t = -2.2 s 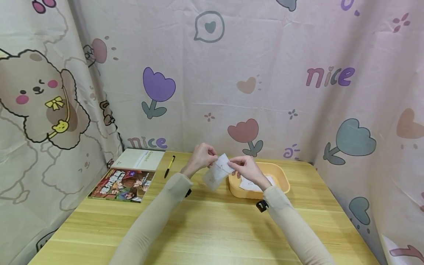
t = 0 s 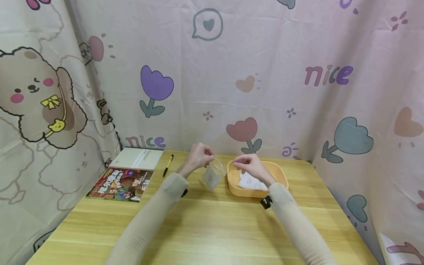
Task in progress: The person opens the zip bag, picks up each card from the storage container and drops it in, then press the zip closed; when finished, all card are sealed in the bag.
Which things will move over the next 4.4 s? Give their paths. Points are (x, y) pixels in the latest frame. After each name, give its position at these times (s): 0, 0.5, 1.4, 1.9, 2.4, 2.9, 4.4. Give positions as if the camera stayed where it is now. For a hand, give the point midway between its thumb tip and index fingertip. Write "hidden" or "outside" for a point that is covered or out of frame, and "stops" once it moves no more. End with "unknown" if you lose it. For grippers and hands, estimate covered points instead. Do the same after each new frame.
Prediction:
white paper card: (250, 180) (250, 180) (250, 180) (250, 179) (250, 178) (250, 175) (237, 156)
right hand: (230, 165) (244, 170) (252, 180) (251, 181) (250, 178) (254, 172) (244, 156)

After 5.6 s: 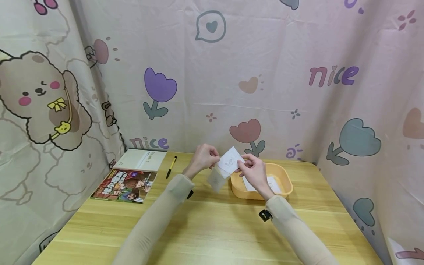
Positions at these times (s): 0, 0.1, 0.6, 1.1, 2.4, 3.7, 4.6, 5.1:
white paper card: (230, 162) (228, 163) (222, 168) (219, 172) (212, 177) hidden hidden hidden
right hand: (234, 161) (232, 163) (226, 168) (225, 170) (220, 172) (249, 170) (254, 182) (254, 182)

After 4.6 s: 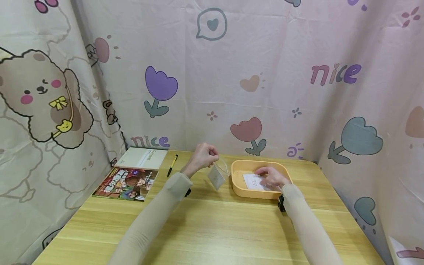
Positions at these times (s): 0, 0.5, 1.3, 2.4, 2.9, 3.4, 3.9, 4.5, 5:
white paper card: (255, 181) (255, 181) (256, 179) (244, 164) (239, 158) (237, 156) (234, 158) (234, 157) (228, 164)
right hand: (255, 181) (255, 181) (255, 180) (251, 159) (247, 156) (245, 155) (242, 156) (241, 156) (235, 161)

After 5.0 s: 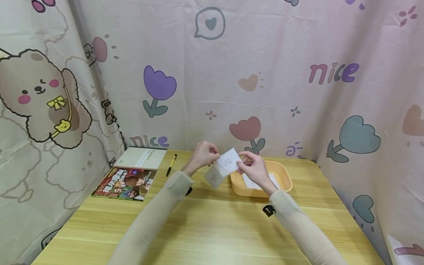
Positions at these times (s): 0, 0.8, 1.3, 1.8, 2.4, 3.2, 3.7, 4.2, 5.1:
white paper card: (227, 163) (222, 168) (219, 167) (216, 169) (215, 170) (211, 174) hidden hidden hidden
right hand: (234, 160) (227, 165) (222, 165) (220, 167) (218, 169) (215, 169) (221, 164) (233, 165) (250, 176)

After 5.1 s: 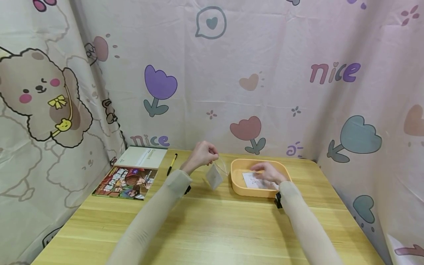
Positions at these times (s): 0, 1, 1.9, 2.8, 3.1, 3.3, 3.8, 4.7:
white paper card: (254, 180) (254, 179) (253, 173) (243, 167) (241, 165) (240, 162) (237, 156) (232, 154)
right hand: (250, 175) (249, 179) (256, 169) (245, 160) (245, 157) (247, 156) (246, 155) (241, 154)

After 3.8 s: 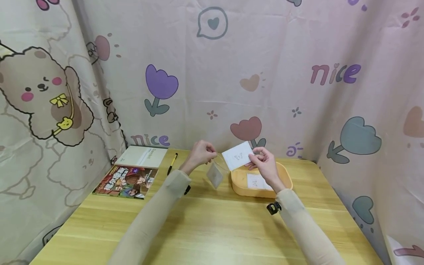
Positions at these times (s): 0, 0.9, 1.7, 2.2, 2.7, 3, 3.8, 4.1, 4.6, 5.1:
white paper card: (238, 156) (233, 154) (227, 161) (221, 166) (220, 168) (217, 170) (212, 173) (212, 174) hidden hidden
right hand: (247, 155) (241, 154) (232, 159) (227, 163) (224, 164) (222, 168) (217, 171) (218, 170) (220, 167) (234, 163)

